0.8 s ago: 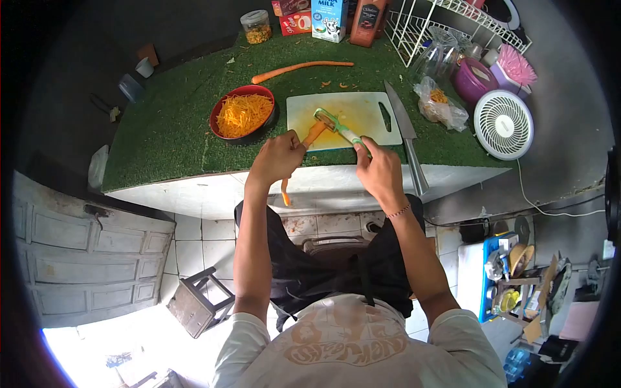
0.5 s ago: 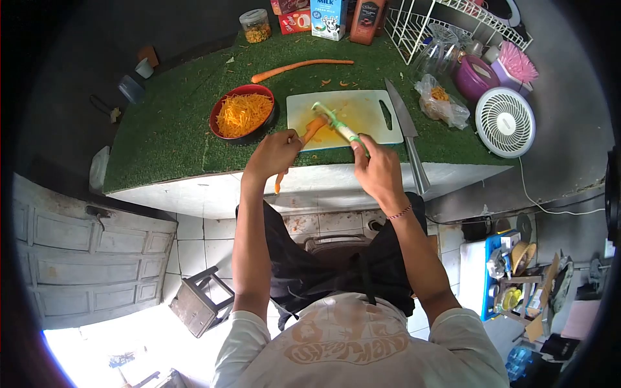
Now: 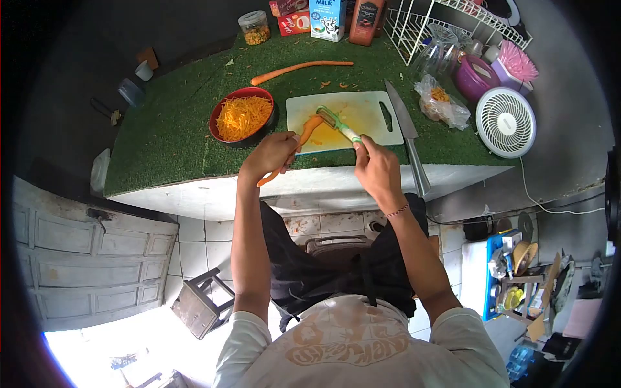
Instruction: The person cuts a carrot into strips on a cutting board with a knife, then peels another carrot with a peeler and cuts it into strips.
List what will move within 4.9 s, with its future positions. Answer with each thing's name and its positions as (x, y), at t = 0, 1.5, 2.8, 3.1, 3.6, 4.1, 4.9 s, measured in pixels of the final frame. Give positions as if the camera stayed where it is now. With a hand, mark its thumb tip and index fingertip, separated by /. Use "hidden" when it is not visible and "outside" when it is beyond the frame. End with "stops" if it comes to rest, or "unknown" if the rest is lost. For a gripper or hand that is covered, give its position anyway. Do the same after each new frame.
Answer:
left hand: (298, 137)/(296, 153) (307, 138)/(298, 155) (302, 141)/(291, 156) (303, 140)/(292, 155) (301, 143)/(290, 158) (301, 143)/(292, 158) (307, 146)/(297, 145)

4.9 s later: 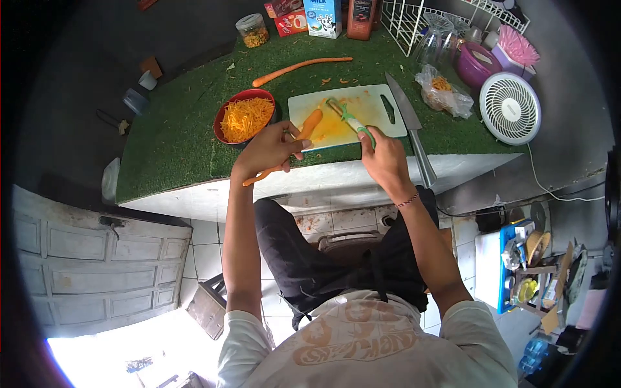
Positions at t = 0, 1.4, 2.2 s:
green and white peeler: (350, 120) (326, 134) (352, 118)
right hand: (361, 135)/(365, 133) (346, 150)/(347, 140) (360, 128)/(362, 127)

